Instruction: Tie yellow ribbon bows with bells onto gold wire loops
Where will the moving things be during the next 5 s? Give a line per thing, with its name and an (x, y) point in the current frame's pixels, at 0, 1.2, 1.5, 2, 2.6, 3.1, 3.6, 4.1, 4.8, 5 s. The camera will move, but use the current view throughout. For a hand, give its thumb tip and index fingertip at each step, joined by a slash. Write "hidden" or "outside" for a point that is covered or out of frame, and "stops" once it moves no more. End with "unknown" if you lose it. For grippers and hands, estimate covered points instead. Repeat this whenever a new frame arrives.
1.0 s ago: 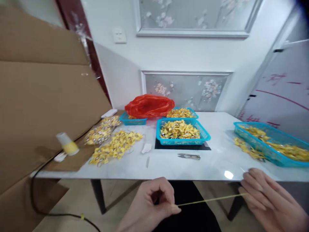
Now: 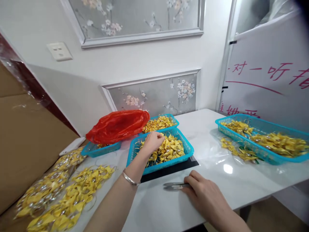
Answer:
metal thread snips: (178, 186) (204, 190) stops
left hand: (165, 132)/(164, 130) outside outside outside outside outside outside outside outside outside
right hand: (187, 184)/(186, 186) outside outside outside outside outside outside outside outside outside

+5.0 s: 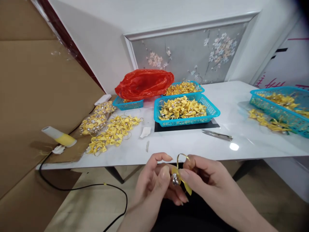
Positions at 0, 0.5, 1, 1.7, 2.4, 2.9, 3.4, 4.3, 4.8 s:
yellow ribbon bow with bell and gold wire loop: (179, 175) (183, 186) (178, 178) (162, 170) (169, 172) (174, 179) (175, 179) (177, 178) (177, 179)
left hand: (172, 166)/(175, 166) (186, 193)/(182, 187) (175, 185)/(173, 178) (162, 179)/(157, 173) (164, 173)/(164, 171) (170, 184)/(170, 181) (170, 183)/(172, 179) (172, 186)/(172, 183) (172, 184)/(174, 180)
right hand: (179, 169)/(189, 186) (180, 173)/(189, 191) (188, 179)/(186, 191) (186, 170)/(172, 176) (187, 173)/(177, 189) (182, 175)/(177, 186) (181, 176)/(181, 192) (180, 177)/(180, 190) (179, 179)/(181, 189)

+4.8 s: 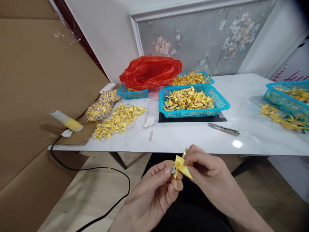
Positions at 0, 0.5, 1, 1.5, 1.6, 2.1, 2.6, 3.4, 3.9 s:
yellow ribbon bow with bell and gold wire loop: (180, 166) (180, 165) (180, 165) (181, 166) (181, 166) (175, 159) stops
left hand: (175, 169)/(176, 166) (174, 168)/(177, 167) (176, 167)/(177, 168) (177, 168)/(178, 168) (177, 167)/(177, 169) (172, 159)/(170, 153) (176, 168)/(173, 160) (175, 164)/(174, 159) (173, 157)/(176, 159)
right hand: (181, 167)/(182, 175) (181, 165)/(178, 175) (183, 164)/(185, 178) (184, 163)/(185, 179) (184, 163)/(185, 177) (188, 166)/(179, 170) (184, 162)/(181, 168) (187, 163)/(178, 166) (190, 162)/(177, 165)

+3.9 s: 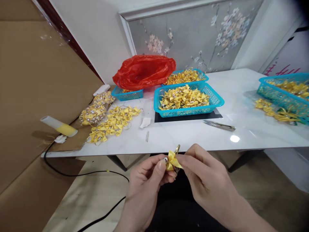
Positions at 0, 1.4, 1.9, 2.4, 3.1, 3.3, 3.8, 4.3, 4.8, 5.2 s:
yellow ribbon bow with bell and gold wire loop: (172, 160) (174, 163) (165, 152) (177, 166) (175, 168) (172, 163) (171, 162) (173, 162) stops
needle with yellow thread: hidden hidden (180, 181) (181, 179) (183, 175) (180, 174) (186, 163) (190, 163) stops
left hand: (168, 159)/(171, 160) (179, 171)/(178, 166) (161, 156)/(163, 157) (167, 163)/(174, 170) (175, 170)/(174, 166) (169, 163)/(169, 160) (165, 162)/(165, 160) (166, 160)/(166, 160) (168, 162)/(170, 161) (167, 162)/(170, 164)
right hand: (185, 162)/(173, 166) (182, 169)/(172, 175) (206, 196)/outside unknown

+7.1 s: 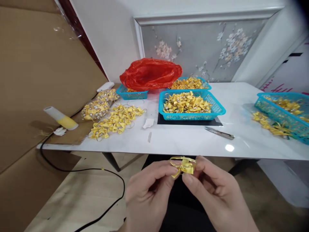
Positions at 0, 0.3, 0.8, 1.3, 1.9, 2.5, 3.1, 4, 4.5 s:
yellow ribbon bow with bell and gold wire loop: (183, 167) (184, 166) (181, 166) (182, 169) (192, 186) (189, 184) (187, 176) (184, 179) (187, 185)
needle with yellow thread: hidden hidden hidden (191, 153) (193, 160) (202, 163) (208, 160) (201, 172) (209, 159)
left hand: (175, 172)/(183, 175) (174, 174)/(184, 175) (173, 170)/(182, 171) (178, 168)/(179, 170) (192, 179)/(192, 185) (187, 177)/(185, 183) (194, 185)/(184, 176) (187, 184)/(181, 175) (185, 188)/(184, 166)
right hand: (186, 173)/(192, 188) (185, 174)/(193, 190) (182, 177)/(183, 168) (191, 164)/(190, 155) (198, 147)/(201, 152) (232, 141)/(234, 148) (222, 149)/(225, 146) (214, 154)/(208, 153) (215, 158)/(210, 144)

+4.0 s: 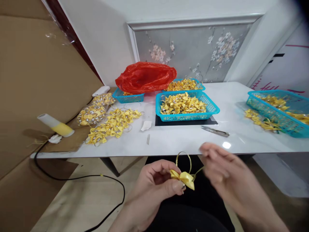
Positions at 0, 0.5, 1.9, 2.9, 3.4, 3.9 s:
yellow ribbon bow with bell and gold wire loop: (184, 178) (187, 183) (187, 179) (181, 139) (179, 134) (181, 135)
needle with yellow thread: (199, 170) (206, 157) (191, 165) (179, 119) (180, 127) (182, 140)
left hand: (186, 182)/(181, 174) (185, 186)/(183, 165) (184, 172)/(182, 160) (180, 136)/(183, 138) (180, 137)/(179, 138) (185, 139)/(185, 143)
right hand: (211, 151)/(205, 151) (212, 156)/(207, 143) (194, 161)/(191, 169) (191, 121)/(184, 123) unknown

